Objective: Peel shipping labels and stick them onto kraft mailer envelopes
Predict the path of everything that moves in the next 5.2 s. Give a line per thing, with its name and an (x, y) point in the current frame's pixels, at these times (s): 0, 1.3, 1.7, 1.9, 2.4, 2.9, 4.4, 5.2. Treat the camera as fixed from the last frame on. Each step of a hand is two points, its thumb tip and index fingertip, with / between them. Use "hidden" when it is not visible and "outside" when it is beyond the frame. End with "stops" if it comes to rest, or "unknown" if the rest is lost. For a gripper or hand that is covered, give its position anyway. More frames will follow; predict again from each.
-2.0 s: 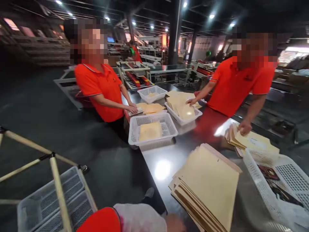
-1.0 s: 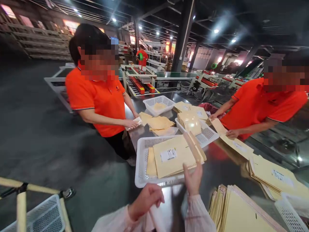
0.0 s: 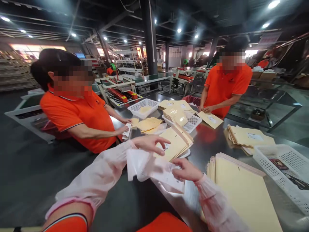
single white shipping label: (167, 174) (182, 166) (186, 139) (182, 164) (208, 202) outside outside outside
white label backing strip: (138, 164) (145, 173) (150, 180) (167, 184) (160, 190) (203, 218) outside outside
left hand: (163, 153)/(170, 145) (171, 154)/(167, 158) (175, 158)/(174, 155) (184, 160)/(183, 162) (184, 172)/(187, 170) (249, 225)/(240, 224) outside outside
right hand: (169, 171)/(168, 170) (192, 161)/(193, 152) (196, 162)/(192, 159) (179, 189)/(178, 177) (200, 183)/(196, 179) outside unknown

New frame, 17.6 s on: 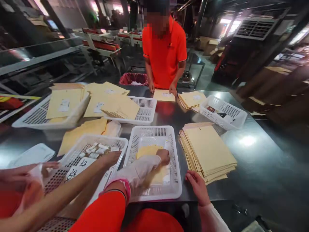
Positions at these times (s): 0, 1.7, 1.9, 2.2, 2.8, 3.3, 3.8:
strip of two shipping labels: (167, 162) (275, 151) (272, 151) (260, 156) (229, 217) outside outside
right hand: (188, 174)/(187, 172) (278, 147)/(266, 146) (279, 147)/(265, 145) (268, 159)/(252, 154) (239, 225)/(223, 214) outside/(222, 224) (233, 224)/(226, 213)

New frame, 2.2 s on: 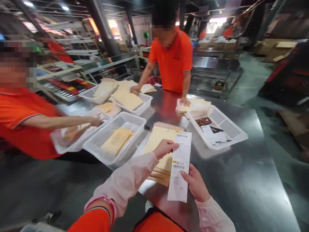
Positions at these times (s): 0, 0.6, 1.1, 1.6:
strip of two shipping labels: (180, 166) (90, 171) (81, 195) (96, 194)
left hand: (180, 145)/(174, 151) (79, 149)/(86, 156) (76, 183)/(90, 163) (75, 170)/(79, 173)
right hand: (180, 170)/(179, 164) (93, 184)/(101, 178) (87, 185)/(96, 184) (112, 201)/(122, 196)

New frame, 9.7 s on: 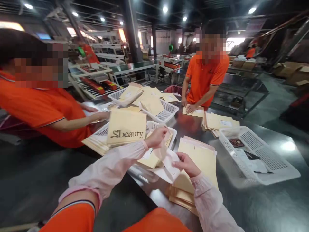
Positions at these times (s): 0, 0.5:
strip of two shipping labels: (168, 162) (188, 173)
left hand: (171, 139)/(167, 135) (187, 160)/(178, 155)
right hand: (171, 164)/(172, 159) (188, 160)/(190, 164)

